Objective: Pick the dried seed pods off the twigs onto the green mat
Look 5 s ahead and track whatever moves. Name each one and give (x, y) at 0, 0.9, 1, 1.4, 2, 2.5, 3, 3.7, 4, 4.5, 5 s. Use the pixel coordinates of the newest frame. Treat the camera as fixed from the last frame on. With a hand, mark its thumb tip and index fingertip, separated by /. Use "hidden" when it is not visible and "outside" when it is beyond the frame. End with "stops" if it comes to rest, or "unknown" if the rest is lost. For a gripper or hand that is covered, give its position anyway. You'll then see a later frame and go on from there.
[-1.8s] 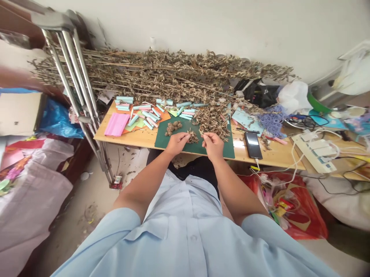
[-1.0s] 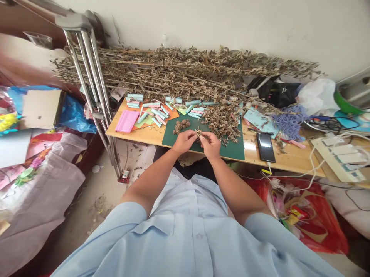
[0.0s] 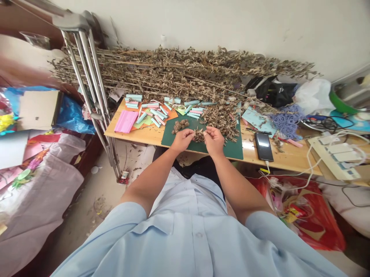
right hand: (204, 132)/(206, 128) (203, 134)/(204, 130) (202, 134)/(203, 130) (200, 135)/(201, 130) (199, 131)/(199, 128) (195, 133)/(196, 128) (202, 130)/(203, 126) (201, 131)/(202, 129) (195, 133)/(197, 126) (200, 130)/(201, 125) (196, 133)/(196, 127)

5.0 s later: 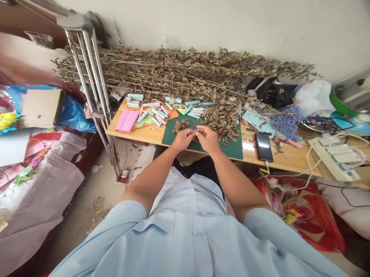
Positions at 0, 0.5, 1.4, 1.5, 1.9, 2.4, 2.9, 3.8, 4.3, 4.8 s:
small dried twig: (196, 132) (199, 132) (211, 137) (212, 137) (211, 138) (210, 137) (211, 137) hidden hidden hidden
small dried twig: hidden hidden hidden hidden hidden hidden hidden (226, 109) (205, 125) (204, 132)
left hand: (195, 134)/(195, 138) (193, 131)/(194, 133) (197, 131)/(195, 133) (193, 131)/(193, 133) (186, 135)/(187, 130) (187, 134)/(188, 128) (191, 132)/(193, 131) (192, 132)/(194, 132) (206, 128)/(207, 127) (204, 136)/(205, 134)
right hand: (197, 133)/(197, 127) (202, 132)/(201, 129) (212, 139)/(210, 138) (213, 139)/(210, 138) (211, 140)/(209, 139) (211, 139)/(208, 139) (212, 138)/(208, 137) (227, 107)/(226, 108) (206, 126)/(206, 125) (206, 131)/(207, 127)

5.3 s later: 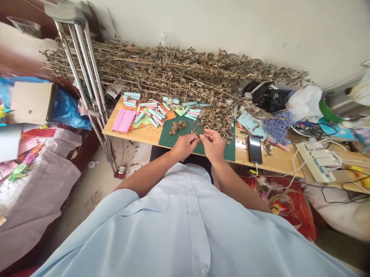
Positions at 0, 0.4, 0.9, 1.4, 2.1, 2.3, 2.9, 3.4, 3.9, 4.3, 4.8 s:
left hand: (198, 141)/(198, 145) (197, 141)/(196, 146) (198, 137)/(196, 140) (192, 132)/(193, 130) (200, 137)/(199, 140) (200, 137)/(199, 140) (199, 139)/(199, 141) (200, 134)/(197, 137) (199, 140)/(199, 143) (199, 139)/(199, 143) (191, 131)/(190, 135)

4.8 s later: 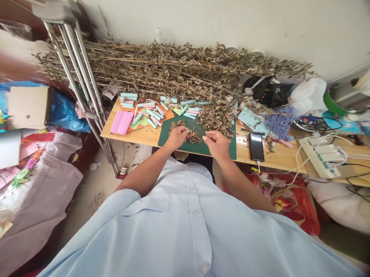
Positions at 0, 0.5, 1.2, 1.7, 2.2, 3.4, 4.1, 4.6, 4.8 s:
dried twig with pods: hidden hidden hidden hidden (221, 115) (205, 125) (204, 126) (205, 130) (205, 131)
left hand: (189, 131)/(189, 136) (187, 129)/(188, 132) (191, 129)/(191, 126) (192, 130)/(193, 126) (193, 131)/(195, 130) (205, 130)/(204, 124) (205, 129)/(203, 126) (205, 131)/(201, 131) (206, 132)/(203, 132)
right hand: (203, 137)/(205, 134) (193, 156)/(189, 156) (206, 129)/(203, 128) (204, 122)/(203, 122) (224, 112)/(224, 112) (212, 120)/(213, 121) (206, 128)/(207, 127) (210, 126)/(210, 128) (211, 129)/(211, 130)

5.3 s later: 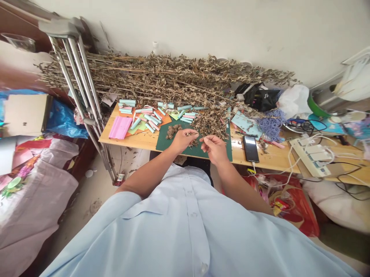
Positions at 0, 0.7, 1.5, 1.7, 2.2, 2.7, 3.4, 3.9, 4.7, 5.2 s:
left hand: (199, 135)/(198, 135) (197, 139)/(197, 140) (198, 141)/(197, 136) (196, 137)/(194, 139) (191, 135)/(191, 134) (191, 135)/(190, 134) (189, 136)/(190, 133) stops
right hand: (205, 139)/(204, 141) (198, 138)/(197, 135) (199, 137)/(201, 135) (198, 137)/(200, 134) (198, 135)/(200, 132) (197, 136)/(198, 134) (196, 136)/(196, 133) stops

